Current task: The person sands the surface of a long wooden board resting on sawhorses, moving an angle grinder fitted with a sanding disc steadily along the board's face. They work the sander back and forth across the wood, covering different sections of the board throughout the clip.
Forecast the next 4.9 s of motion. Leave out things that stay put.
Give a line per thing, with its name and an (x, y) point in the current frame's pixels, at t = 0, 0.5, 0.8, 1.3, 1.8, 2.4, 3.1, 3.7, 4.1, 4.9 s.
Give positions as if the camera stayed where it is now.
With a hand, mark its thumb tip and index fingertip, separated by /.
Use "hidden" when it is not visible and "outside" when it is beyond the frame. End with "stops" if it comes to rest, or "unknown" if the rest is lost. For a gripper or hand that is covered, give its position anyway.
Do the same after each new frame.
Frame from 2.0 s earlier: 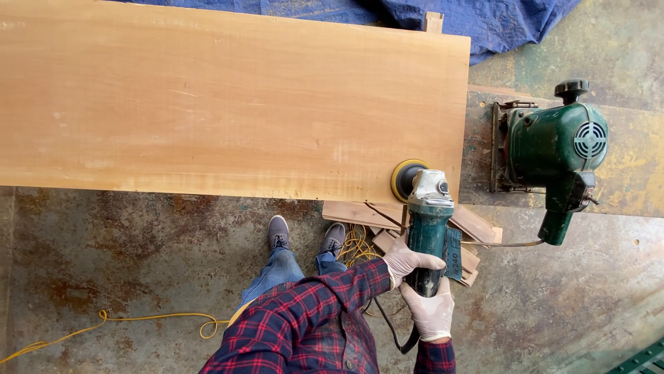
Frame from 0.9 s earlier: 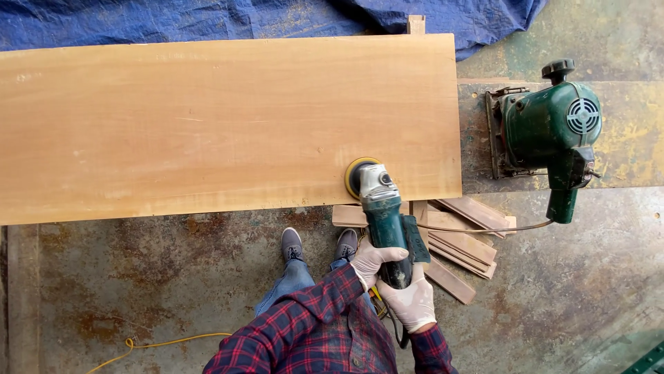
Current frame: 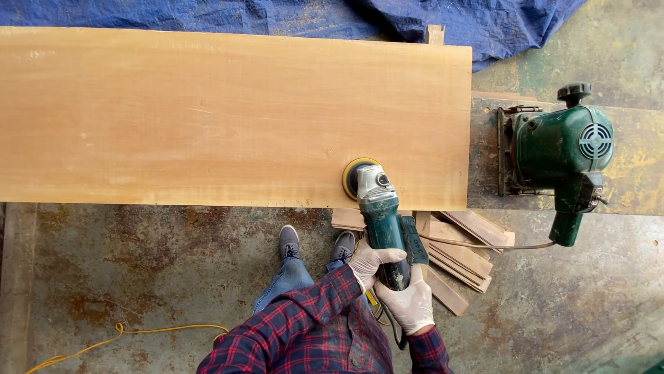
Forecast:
green angle grinder with yellow sanding disc: (382, 221) (475, 237) (472, 234) (438, 234) (482, 235) (476, 212) (479, 164) (459, 218) (394, 213) (367, 208)
left hand: (400, 255)/(402, 243) (488, 277)/(485, 262) (487, 275)/(484, 253) (458, 273)/(453, 252) (500, 275)/(495, 252) (491, 248)/(487, 231) (495, 196)/(489, 186) (473, 253)/(469, 234) (409, 247)/(409, 229) (386, 239)/(383, 222)
right hand: (376, 282)/(399, 268) (444, 287)/(461, 290) (443, 288)/(460, 286) (424, 293)/(444, 277) (457, 290)/(473, 289) (451, 263)/(464, 258) (457, 218)/(470, 218) (433, 269)/(452, 263) (383, 270)/(404, 260) (366, 268)/(388, 250)

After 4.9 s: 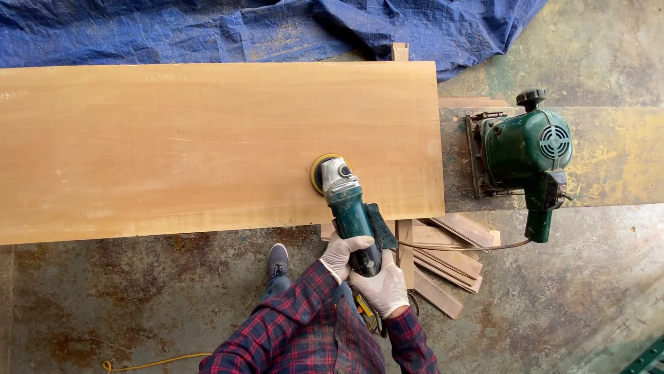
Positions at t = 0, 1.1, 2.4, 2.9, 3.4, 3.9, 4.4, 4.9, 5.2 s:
green angle grinder with yellow sanding disc: (349, 211) (394, 208) (454, 206) (413, 202) (315, 205) (360, 198) (455, 195) (392, 190) (330, 193)
left hand: (369, 240)/(366, 225) (411, 242)/(411, 227) (468, 240)/(458, 218) (431, 237)/(425, 217) (334, 234)/(336, 219) (379, 227)/(378, 212) (468, 229)/(460, 208) (409, 222)/(406, 203) (349, 223)/(350, 208)
right hand: (350, 271)/(372, 252) (384, 267)/(403, 256) (431, 260)/(447, 258) (397, 259)/(416, 257) (319, 265)/(342, 246) (356, 258)/(378, 250) (431, 249)/(446, 244) (381, 247)/(400, 242) (332, 253)/(355, 237)

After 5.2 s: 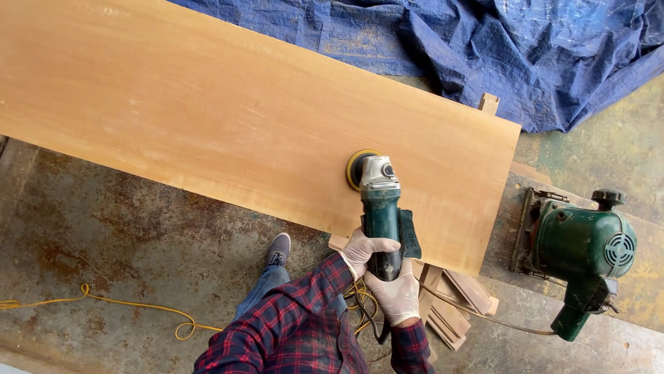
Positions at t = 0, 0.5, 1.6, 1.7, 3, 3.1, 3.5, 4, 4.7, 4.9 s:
green angle grinder with yellow sanding disc: (381, 210) (384, 210) (438, 219) (415, 213) (499, 230) (501, 229) (456, 212) (356, 194) (474, 231) (501, 237)
left hand: (395, 247)/(396, 231) (400, 244)/(398, 227) (450, 256)/(447, 239) (429, 251)/(429, 234) (505, 267)/(497, 253) (508, 266)/(499, 249) (469, 249)/(465, 237) (373, 226)/(372, 211) (485, 269)/(482, 251) (508, 276)/(501, 261)
right hand: (366, 269)/(390, 260) (372, 270)/(394, 256) (411, 271)/(428, 271) (394, 269)/(414, 267) (460, 273)/(470, 272) (462, 272)/(474, 271) (427, 264)/(444, 265) (353, 255)/(375, 244) (440, 281)/(455, 279) (463, 282)/(477, 282)

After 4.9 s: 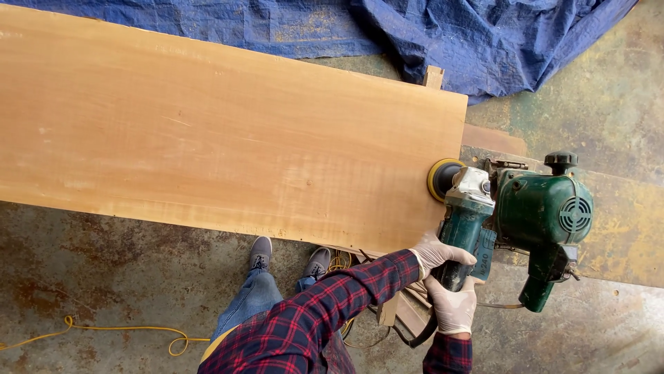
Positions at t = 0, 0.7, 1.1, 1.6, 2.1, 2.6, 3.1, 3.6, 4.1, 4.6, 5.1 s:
green angle grinder with yellow sanding disc: (463, 220) (336, 190) (391, 187) (467, 211) (379, 186) (316, 193) (415, 202) (429, 219) (312, 204) (323, 213) (438, 238)
left hand: (471, 260)/(466, 244) (359, 220)/(356, 203) (409, 222)/(404, 205) (479, 249)/(473, 232) (397, 218)/(395, 203) (337, 222)/(338, 205) (429, 240)/(428, 224) (436, 258)/(435, 245) (327, 239)/(329, 225) (335, 249)/(338, 230) (444, 277)/(442, 258)
right hand: (428, 271)/(444, 268) (344, 255)/(366, 230) (379, 251)/(401, 242) (435, 263)/(451, 259) (370, 247)/(391, 236) (322, 259)/(345, 232) (393, 261)/(412, 259) (396, 273)/(414, 269) (304, 269)/(333, 252) (311, 278)/(337, 263) (398, 286)/(415, 286)

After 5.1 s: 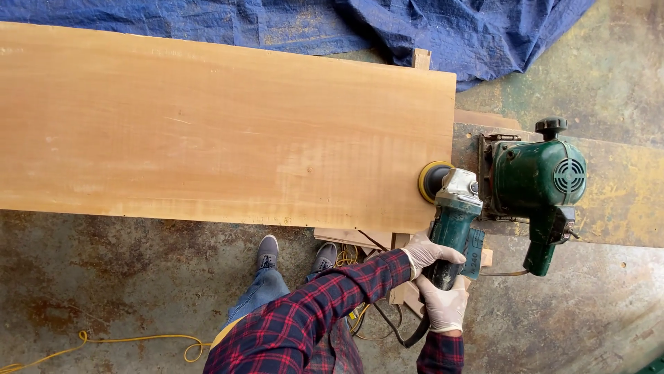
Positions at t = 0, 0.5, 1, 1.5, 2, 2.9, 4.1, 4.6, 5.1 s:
green angle grinder with yellow sanding disc: (451, 221) (376, 213) (285, 211) (410, 218) (444, 221) (355, 210) (280, 221) (336, 230) (435, 244)
left hand: (460, 259)/(457, 242) (388, 249)/(390, 233) (305, 241)/(306, 224) (425, 255)/(425, 243) (456, 257)/(453, 245) (374, 241)/(372, 226) (301, 251)/(304, 236) (353, 265)/(353, 249) (447, 284)/(446, 269)
right hand: (415, 272)/(432, 271) (357, 271)/(378, 262) (289, 277)/(316, 253) (391, 276)/(408, 272) (417, 274)/(433, 268) (354, 274)/(377, 258) (285, 290)/(314, 257) (330, 295)/(354, 279) (405, 297)/(420, 294)

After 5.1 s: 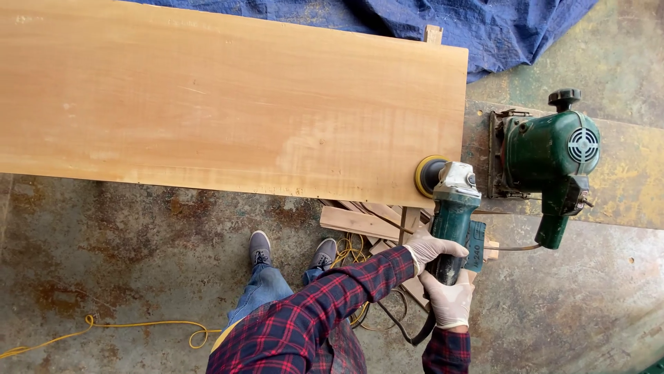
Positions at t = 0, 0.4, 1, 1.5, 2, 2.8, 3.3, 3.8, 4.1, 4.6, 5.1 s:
green angle grinder with yellow sanding disc: (450, 215) (365, 210) (379, 221) (479, 234) (463, 232) (391, 218) (457, 222) (382, 225) (421, 198) (318, 185) (167, 182)
left hand: (464, 253)/(461, 240) (382, 243)/(379, 225) (396, 255)/(393, 235) (490, 273)/(484, 253) (475, 271)/(474, 257) (410, 254)/(407, 241) (467, 259)/(464, 239) (406, 260)/(406, 249) (436, 230)/(434, 214) (334, 217)/(337, 202) (184, 212)/(200, 205)
right hand: (420, 268)/(434, 266) (356, 274)/(377, 261) (369, 284)/(392, 269) (446, 286)/(461, 285) (436, 285)/(451, 280) (381, 279)/(405, 267) (424, 274)/(441, 269) (384, 289)/(406, 267) (399, 256)/(420, 248) (310, 247)/(337, 232) (159, 247)/(199, 232)

